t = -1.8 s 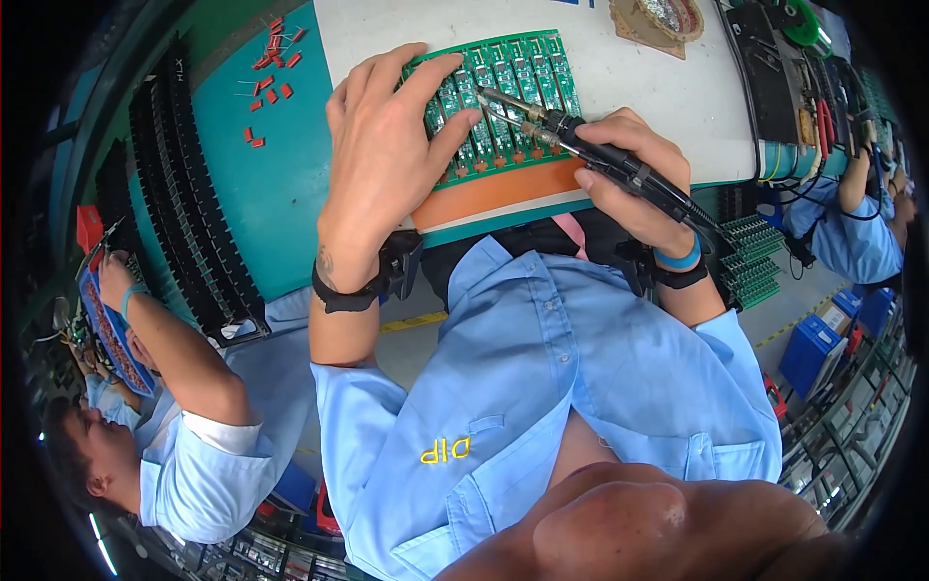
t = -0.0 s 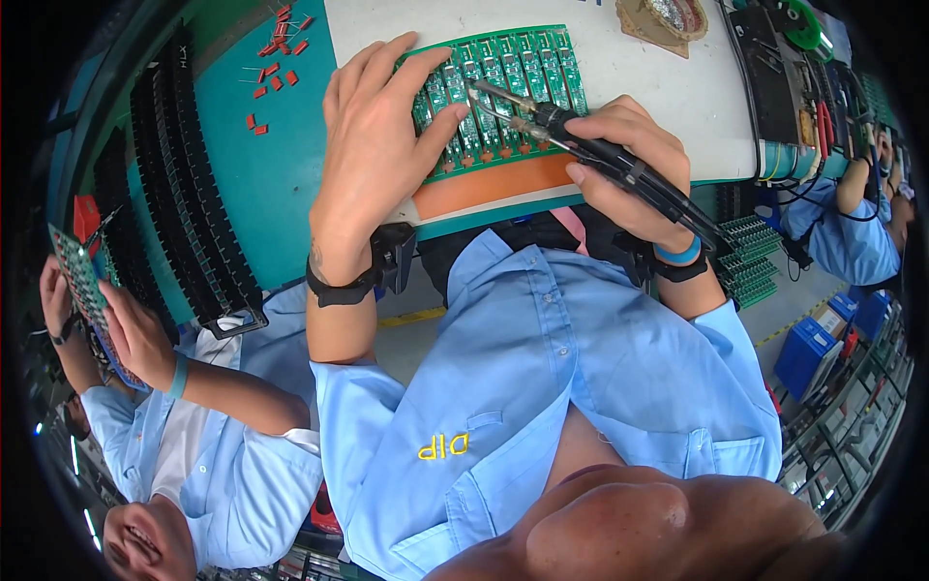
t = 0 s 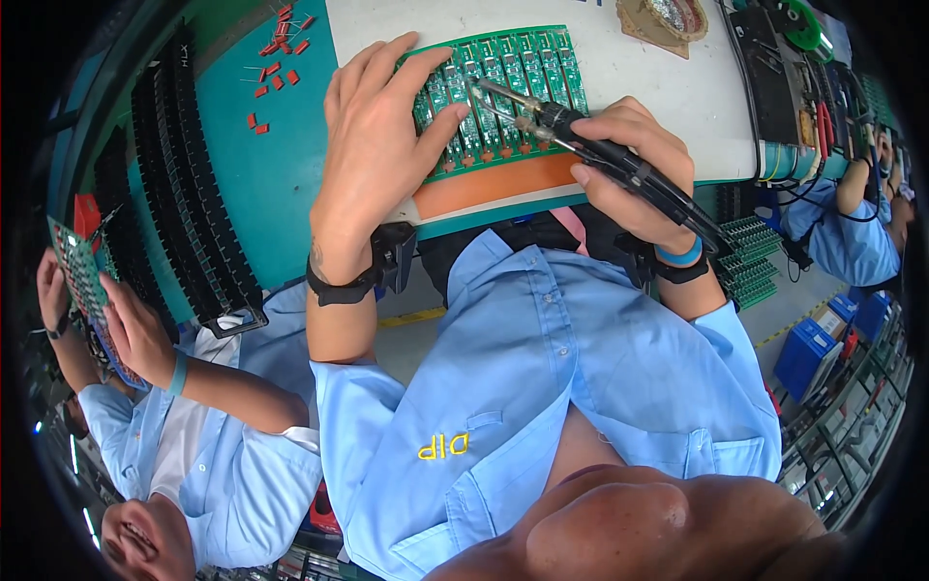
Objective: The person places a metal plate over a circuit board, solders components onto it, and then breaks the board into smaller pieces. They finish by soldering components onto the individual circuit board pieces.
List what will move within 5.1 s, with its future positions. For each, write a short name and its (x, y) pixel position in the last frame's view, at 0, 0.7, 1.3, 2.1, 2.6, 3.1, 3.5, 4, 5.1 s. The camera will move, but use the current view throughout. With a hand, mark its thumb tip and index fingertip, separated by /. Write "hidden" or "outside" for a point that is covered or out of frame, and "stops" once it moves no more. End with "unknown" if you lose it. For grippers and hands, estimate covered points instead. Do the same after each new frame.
black soldering iron: (595, 150) (590, 146) (723, 121) (574, 148) (582, 148) (566, 147) (560, 143) (563, 145) (547, 143)
right hand: (579, 169)/(577, 125) (577, 167)/(570, 122) (676, 123)/(714, 86) (561, 165)/(553, 124) (567, 167)/(559, 123) (554, 166)/(544, 120) (548, 164)/(537, 119) (552, 166)/(543, 120) (538, 166)/(523, 120)

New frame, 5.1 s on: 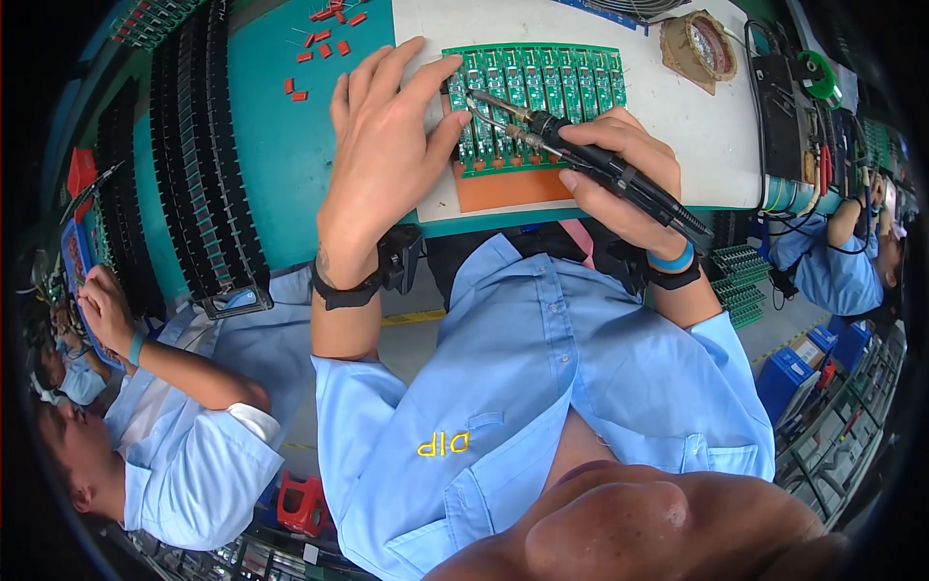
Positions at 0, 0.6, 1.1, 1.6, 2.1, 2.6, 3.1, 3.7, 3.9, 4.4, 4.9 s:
black soldering iron: (585, 155) (586, 155) (625, 153) (661, 152) (727, 127) (729, 141) (735, 151) (710, 146) (693, 172) (682, 125) (691, 141)
green circuit board panel: (534, 107) (534, 107) (534, 107) (534, 107) (534, 107) (534, 107) (534, 107) (515, 84) (494, 78) stops
orange backing plate: (533, 189) (533, 189) (533, 189) (533, 189) (533, 189) (533, 189) (533, 189) (442, 90) (413, 103) (426, 138) (426, 138)
left hand: (456, 115)/(454, 65) (458, 114)/(459, 62) (458, 116)/(456, 63) (452, 115)/(450, 63) (436, 107)/(429, 52) (604, 203)/(622, 162) (594, 212)/(617, 165) (568, 152)/(574, 82) (555, 136)/(566, 70) (320, 59)/(256, 34) (144, 114)/(133, 99)

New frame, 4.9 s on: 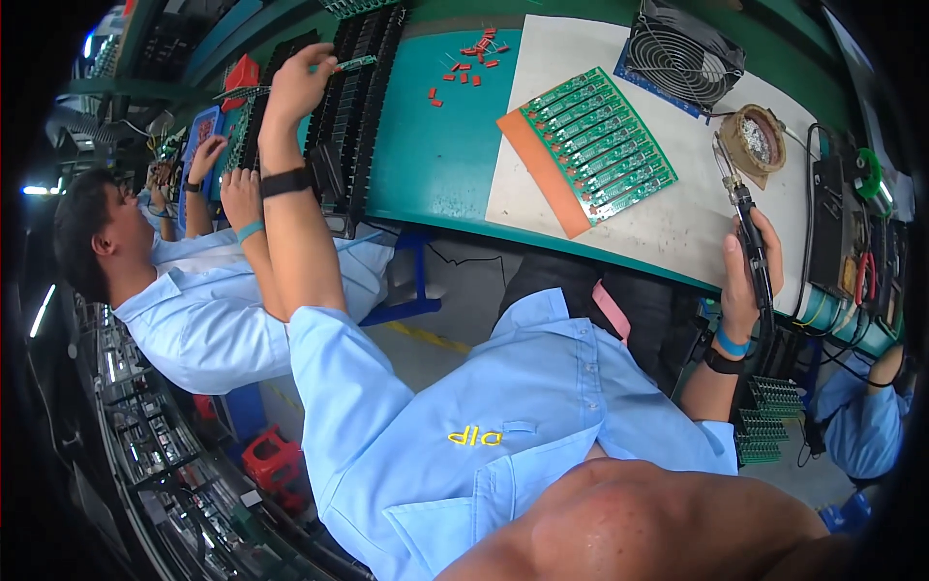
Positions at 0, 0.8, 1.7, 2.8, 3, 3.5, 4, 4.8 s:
small green circuit board piece: (345, 65) (360, 59) (410, 69) (410, 69) (382, 59) (368, 62) (362, 63) (360, 71)
left hand: (335, 57)/(328, 40) (361, 77)/(356, 46) (644, 371)/(594, 323) (559, 146)/(531, 97) (381, 52)/(368, 62) (366, 48)/(360, 62) (355, 72)/(354, 58) (345, 76)/(349, 52)

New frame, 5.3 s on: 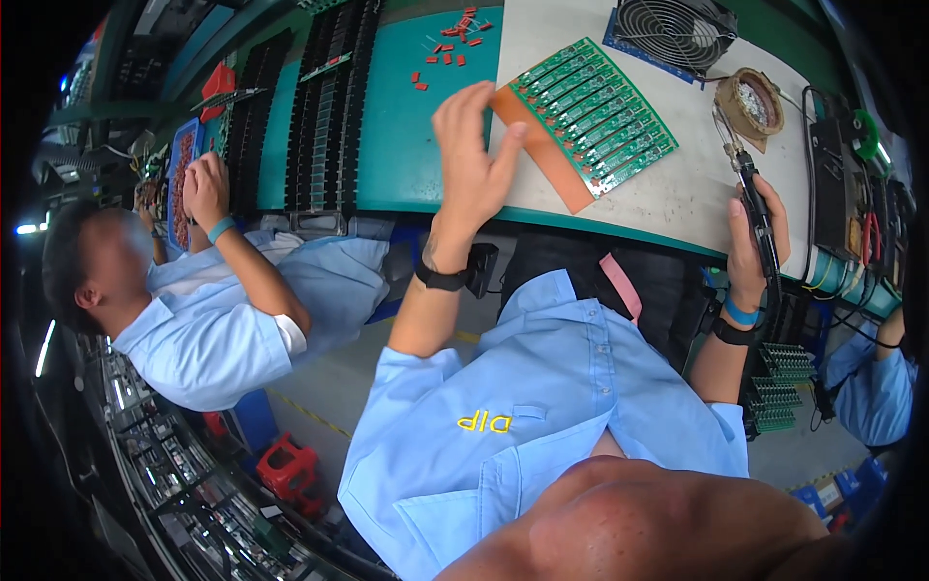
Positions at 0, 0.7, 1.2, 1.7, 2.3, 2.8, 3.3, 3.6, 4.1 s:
black soldering iron: (755, 206) (750, 206) (797, 231) (726, 248) (721, 251) (715, 254) (765, 236) (792, 214) (782, 208)
orange backing plate: (544, 150) (583, 157) (563, 135) (539, 113) (516, 93) (516, 93) (516, 93) (530, 113) (523, 113)
left hand: (525, 126)/(500, 91) (584, 205)/(573, 133) (564, 201)/(549, 133) unknown
right hand: (734, 202)/(754, 176) (725, 204)/(747, 176) (778, 206)/(805, 191) (705, 264)/(723, 227) (699, 267)/(715, 230) (697, 270)/(712, 233) (746, 239)/(769, 208) (766, 204)/(789, 183) (757, 205)/(784, 181)

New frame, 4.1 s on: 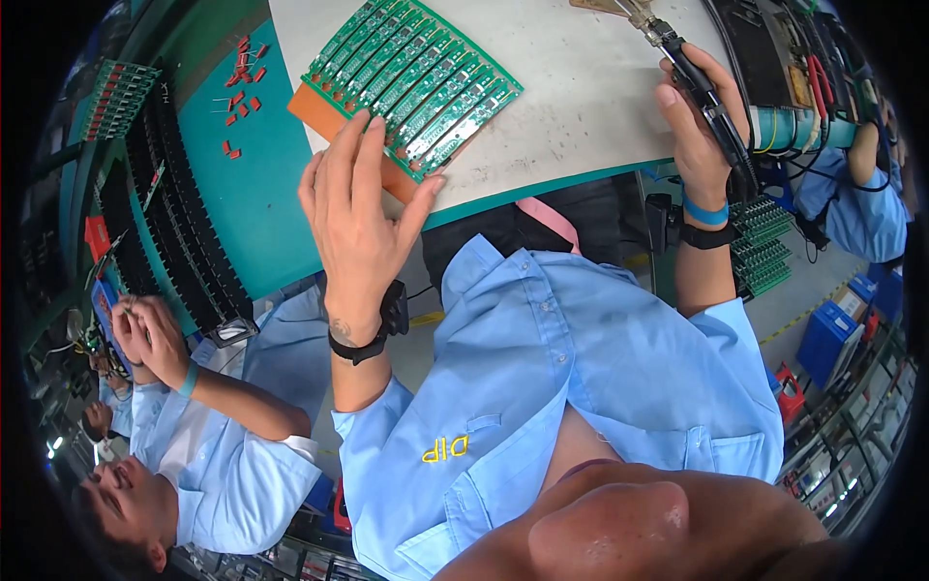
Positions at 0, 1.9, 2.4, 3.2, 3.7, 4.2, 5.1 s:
black soldering iron: (694, 81) (601, 172) (592, 170) (711, 100) (608, 151) (651, 125) (717, 87)
orange backing plate: (337, 129) (335, 89) stops
left hand: (434, 179)/(380, 122) (386, 154)/(351, 119) (386, 154)/(350, 119) (392, 161)/(352, 122) (400, 165)/(360, 126) unknown
right hand: (661, 89)/(685, 49) (586, 200)/(579, 152) (577, 197)/(571, 148) (662, 108)/(692, 69) (589, 182)/(589, 129) unknown

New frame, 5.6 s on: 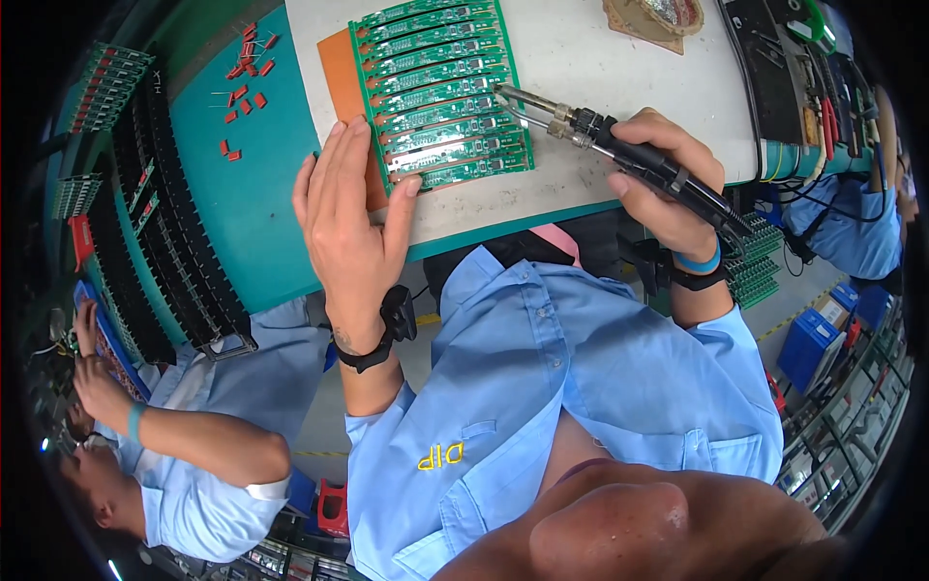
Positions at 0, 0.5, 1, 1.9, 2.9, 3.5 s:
black soldering iron: (633, 153) (625, 154) (630, 155) (624, 143) (685, 126) (691, 126)
right hand: (610, 181)/(611, 129) (603, 184)/(608, 132) (611, 182)/(614, 131) (607, 171)/(608, 119) (654, 120)/(682, 87) (656, 122)/(684, 91)

